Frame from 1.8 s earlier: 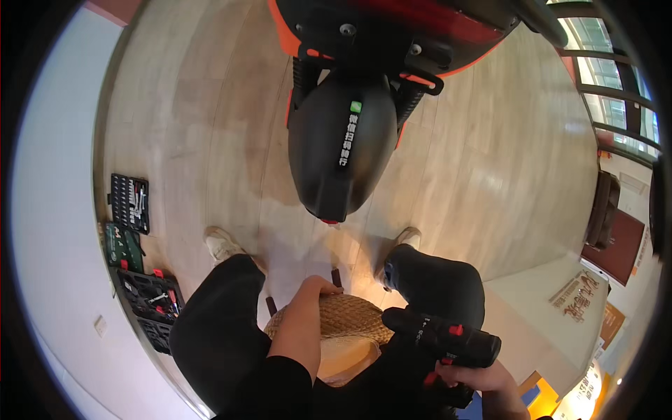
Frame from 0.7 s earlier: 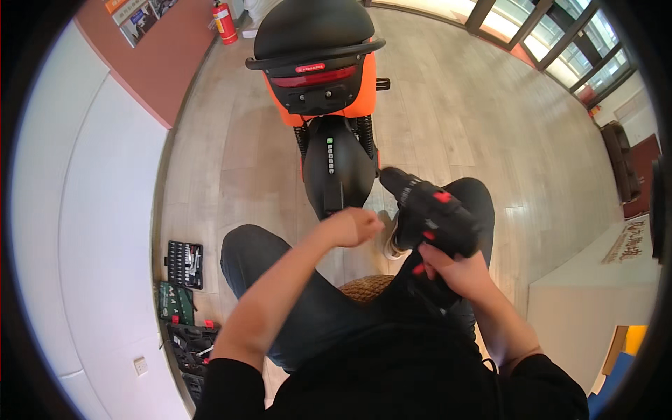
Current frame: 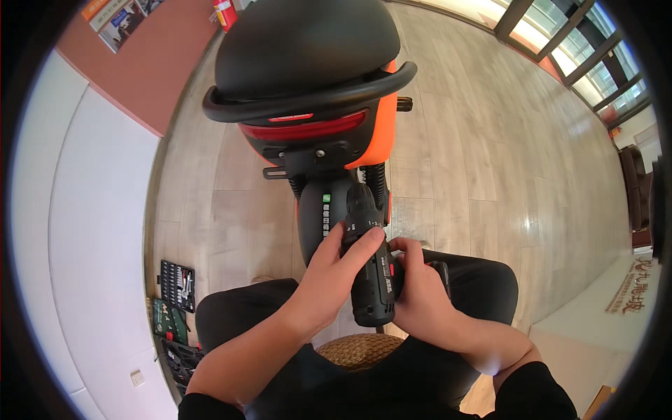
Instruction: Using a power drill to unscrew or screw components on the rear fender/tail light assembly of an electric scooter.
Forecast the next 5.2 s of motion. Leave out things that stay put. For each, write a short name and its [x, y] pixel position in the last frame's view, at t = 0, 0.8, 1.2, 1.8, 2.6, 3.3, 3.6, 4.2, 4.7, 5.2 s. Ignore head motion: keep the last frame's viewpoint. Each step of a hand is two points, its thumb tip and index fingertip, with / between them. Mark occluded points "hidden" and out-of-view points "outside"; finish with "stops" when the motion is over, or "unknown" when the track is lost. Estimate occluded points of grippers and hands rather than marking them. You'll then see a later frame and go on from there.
black and red cordless drill: [370, 262] [364, 237] [363, 236] [358, 235] [352, 229] [379, 226] [370, 229] [368, 225] [368, 225] [359, 224]
left hand: [377, 228]/[380, 228] [366, 210]/[370, 205] [365, 210]/[367, 202] [358, 202]/[369, 202] [375, 291]/[342, 223] [379, 291]/[342, 213] [359, 306]/[337, 216] [345, 285]/[327, 222] [351, 285]/[344, 236] [330, 283]/[331, 224]
right hand: [382, 295]/[394, 246] [380, 266]/[387, 225] [376, 265]/[384, 221] [353, 265]/[373, 221] [348, 256]/[365, 225] [340, 252]/[338, 232] [328, 252]/[328, 242] [326, 244]/[327, 239] [328, 252]/[329, 241] [319, 252]/[322, 240]

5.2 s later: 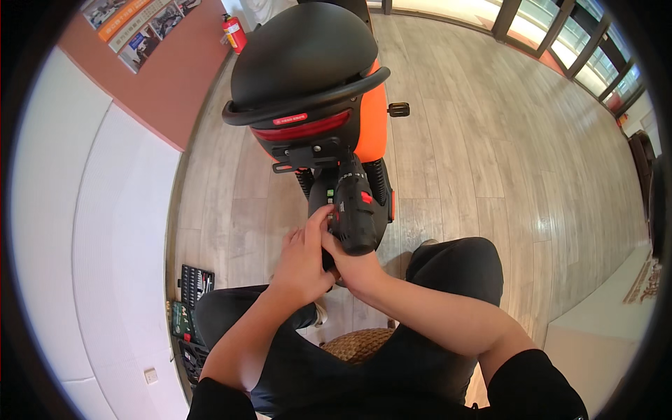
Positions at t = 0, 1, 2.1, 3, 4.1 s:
left hand: [332, 264]/[328, 206] [339, 248]/[334, 209] [346, 241]/[333, 211] [354, 247]/[339, 212] [368, 244]/[352, 213]
right hand: [318, 230]/[322, 223] [331, 248]/[329, 249] [329, 251]/[336, 229] [330, 254]/[338, 224] [344, 253]/[349, 215]

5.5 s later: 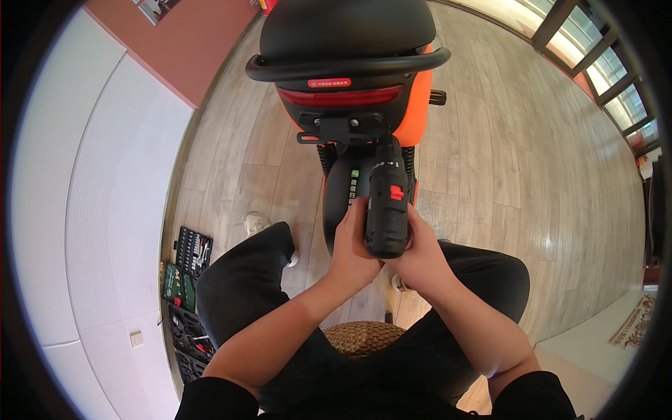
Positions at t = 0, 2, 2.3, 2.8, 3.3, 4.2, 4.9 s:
black and red cordless drill: [387, 197] [386, 202] [385, 203] [384, 203] [383, 204] [377, 211] [385, 209]
left hand: [393, 238]/[380, 205] [391, 236]/[380, 212] [391, 237]/[380, 211] [390, 238]/[380, 210] [389, 240]/[380, 209] [383, 249]/[376, 219] [394, 228]/[377, 191]
right hand: [367, 246]/[377, 204] [365, 251]/[377, 207] [365, 252]/[376, 209] [366, 253]/[376, 209] [375, 255]/[374, 210] [397, 154]/[367, 182] [387, 152]/[372, 175]

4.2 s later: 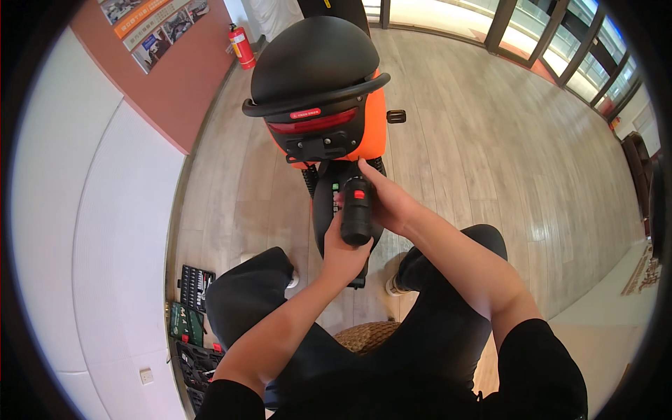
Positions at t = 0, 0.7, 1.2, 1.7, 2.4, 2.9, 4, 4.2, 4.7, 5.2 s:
left hand: [368, 240]/[358, 219] [373, 219]/[354, 192] [375, 226]/[354, 193] [370, 222]/[351, 190] [365, 229]/[352, 202] [367, 233]/[350, 202] [379, 227]/[362, 203] [379, 226]/[364, 201] [375, 226]/[363, 205] [366, 224]/[355, 202]
right hand: [363, 158]/[345, 185] [355, 158]/[347, 178] [353, 159]/[347, 177] [355, 156]/[345, 175] [382, 146]/[372, 158] [380, 145]/[369, 156] [349, 164]/[343, 179] [352, 161]/[346, 176] stops

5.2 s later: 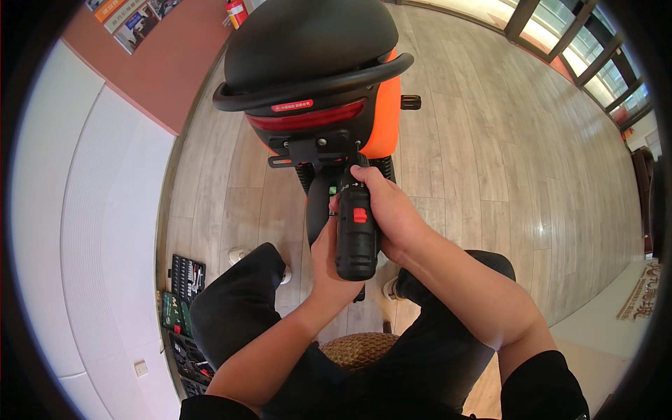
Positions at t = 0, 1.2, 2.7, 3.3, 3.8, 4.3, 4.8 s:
left hand: [367, 245]/[355, 218] [377, 252]/[351, 211] [363, 249]/[342, 207] [359, 246]/[347, 219] [359, 245]/[351, 217] [364, 246]/[353, 219] [363, 250]/[347, 216]
right hand: [356, 167]/[341, 188] [369, 165]/[348, 183] [376, 159]/[347, 180] [380, 164]/[359, 180] [386, 161]/[366, 174] [384, 161]/[370, 171] [383, 157]/[372, 167]

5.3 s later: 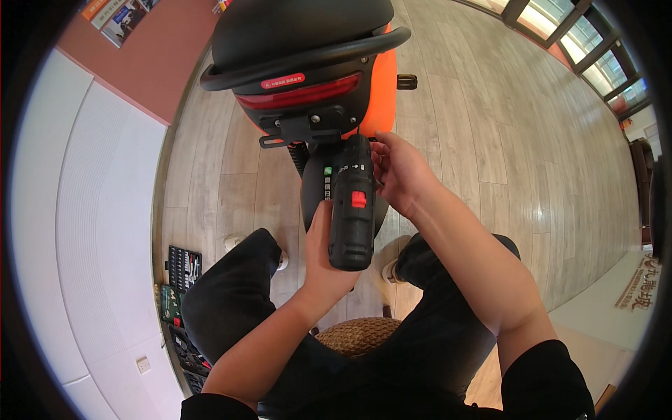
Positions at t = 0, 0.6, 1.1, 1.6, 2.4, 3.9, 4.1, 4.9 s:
black and red cordless drill: [352, 204] [349, 199] [353, 198] [351, 197] [354, 198] [328, 227] [327, 226] [330, 222]
left hand: [362, 241]/[327, 197] [358, 234]/[326, 193] [359, 231]/[321, 189] [360, 232]/[336, 190] [364, 231]/[343, 190] [342, 271]/[313, 233] [340, 270]/[306, 232] [346, 266]/[310, 229]
right hand: [378, 133]/[367, 144] [366, 132]/[345, 150] [365, 134]/[343, 145] [366, 133]/[345, 145] [372, 133]/[356, 150] [356, 113]/[353, 125] stops

